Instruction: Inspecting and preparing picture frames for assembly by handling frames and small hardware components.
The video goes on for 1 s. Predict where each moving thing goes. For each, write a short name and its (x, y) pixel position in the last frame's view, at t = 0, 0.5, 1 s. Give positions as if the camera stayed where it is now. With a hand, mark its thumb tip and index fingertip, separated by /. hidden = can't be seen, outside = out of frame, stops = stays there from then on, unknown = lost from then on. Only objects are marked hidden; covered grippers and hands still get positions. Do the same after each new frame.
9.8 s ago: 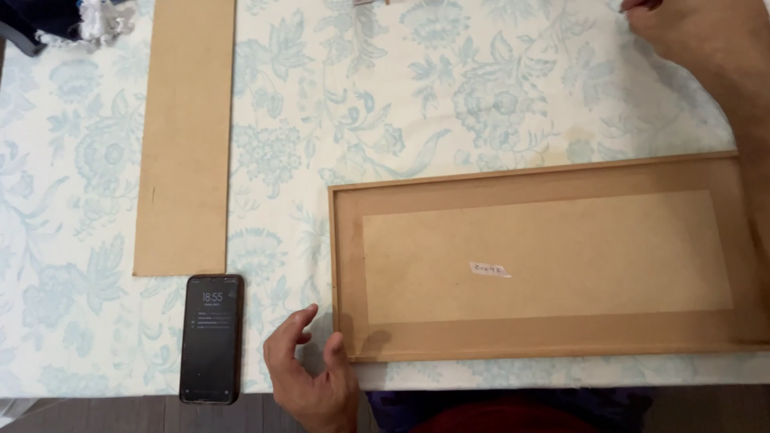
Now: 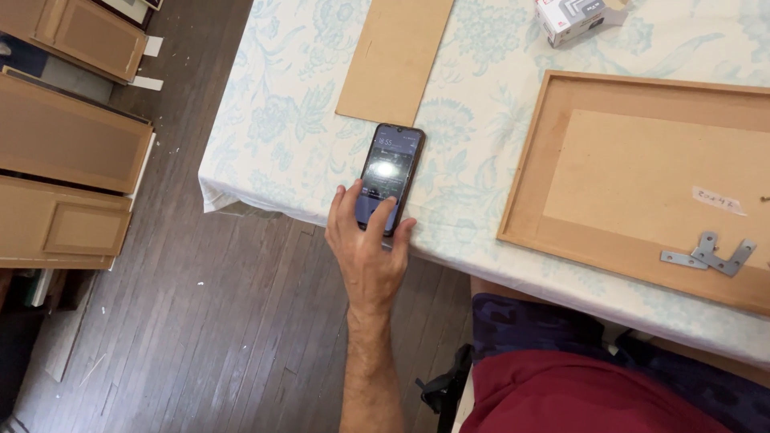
metal L-shaped corner bracket: (729, 266) (719, 253) (714, 246)
left hand: (414, 218)/(392, 201) (404, 217)/(351, 190) (415, 198)/(347, 173)

